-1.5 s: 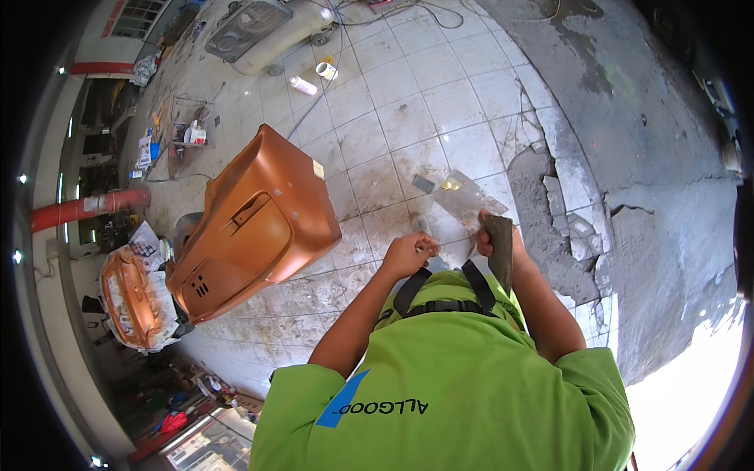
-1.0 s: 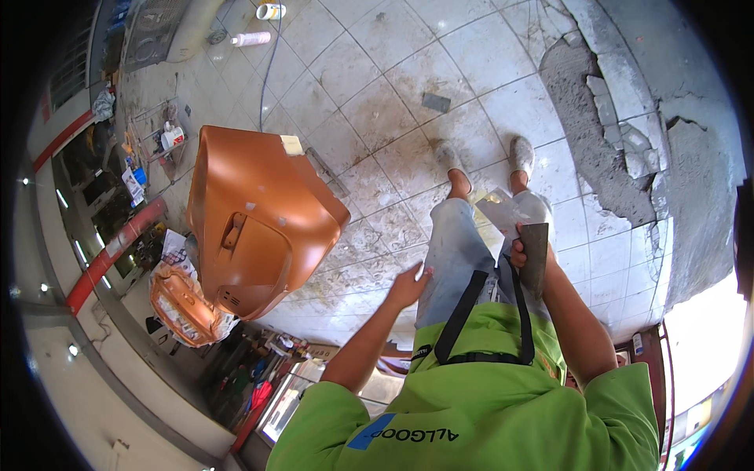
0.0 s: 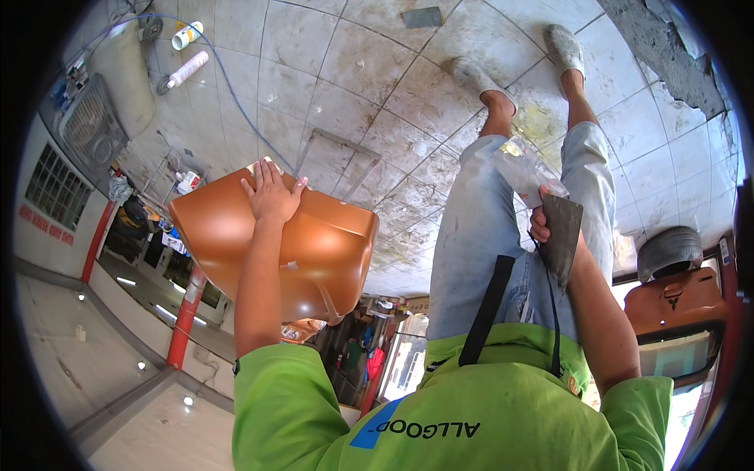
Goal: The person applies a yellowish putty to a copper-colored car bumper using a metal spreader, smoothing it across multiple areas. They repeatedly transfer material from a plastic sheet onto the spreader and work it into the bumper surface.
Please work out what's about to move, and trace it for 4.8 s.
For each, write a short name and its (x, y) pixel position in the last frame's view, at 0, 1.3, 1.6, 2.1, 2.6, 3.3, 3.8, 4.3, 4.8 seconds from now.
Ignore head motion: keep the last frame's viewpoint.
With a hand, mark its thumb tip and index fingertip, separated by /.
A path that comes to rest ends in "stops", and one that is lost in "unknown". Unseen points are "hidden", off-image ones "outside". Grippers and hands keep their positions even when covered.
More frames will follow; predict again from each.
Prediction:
metal mixing plate with yellowish putty: (527, 172) (571, 166) (577, 158) (586, 154) (221, 382) (240, 470) outside (210, 468) (221, 459)
gray metal putty spreader: (561, 235) (607, 228) (612, 222) (620, 223) (475, 456) hidden outside outside outside
left hand: (303, 179)/(267, 162) (332, 209)/(306, 187) (251, 176)/(221, 176) (357, 201)/(344, 198) (313, 430)/(272, 374) outside/(192, 457) outside/(232, 470) (221, 470)/(194, 454) (238, 465)/(219, 453)
right hand: (547, 186)/(542, 206) (593, 180)/(589, 200) (600, 172)/(597, 200) (612, 165)/(603, 185) outside/(402, 420) outside outside outside outside

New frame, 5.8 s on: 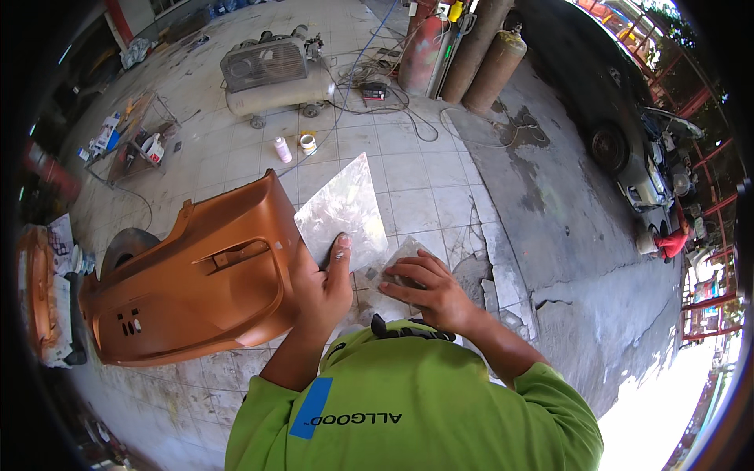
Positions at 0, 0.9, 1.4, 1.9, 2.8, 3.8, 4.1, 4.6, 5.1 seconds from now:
metal mixing plate with yellowish putty: (344, 218) (392, 233) (387, 211) (384, 205) (331, 201) (368, 215) (330, 198) (364, 218) (346, 228)
gray metal putty spreader: (410, 268) (437, 280) (443, 270) (438, 240) (407, 258) (426, 215) (402, 257) (412, 229) (429, 205)
left hand: (339, 237)/(330, 221) (383, 239)/(381, 223) (387, 232)/(380, 213) (376, 225)/(370, 207) (337, 224)/(328, 205) (352, 230)/(344, 211) (333, 215)/(327, 199) (362, 241)/(352, 223) (338, 232)/(338, 217)
right hand: (412, 298)/(380, 288) (439, 297)/(424, 277) (448, 292)/(420, 272) (435, 275)/(406, 259) (410, 289)/(378, 282) (414, 256)/(384, 239) (401, 289)/(376, 281) (419, 255)/(384, 245) (428, 233)/(400, 219)

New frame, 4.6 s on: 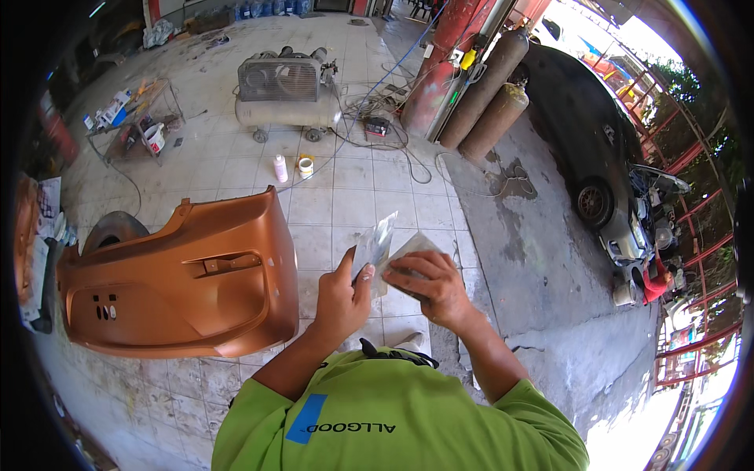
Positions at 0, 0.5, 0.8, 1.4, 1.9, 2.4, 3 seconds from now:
metal mixing plate with yellowish putty: (373, 248) (357, 255) (343, 242) (364, 235) (360, 277) (369, 264) (380, 256)
gray metal putty spreader: (413, 265) (431, 245) (403, 280) (412, 276) (421, 271) (417, 316) (412, 299)
left hand: (369, 270)/(361, 252) (349, 258)/(350, 244) (347, 256)/(338, 239) (363, 254)/(353, 234) (356, 285)/(351, 271) (364, 265)/(362, 253) (375, 270)/(365, 250)
right hand: (416, 289)/(388, 276) (426, 271)/(404, 254) (410, 303)/(381, 293) (413, 301)/(385, 289) (428, 282)/(405, 269) (413, 327)/(400, 311) (421, 314)/(397, 302)

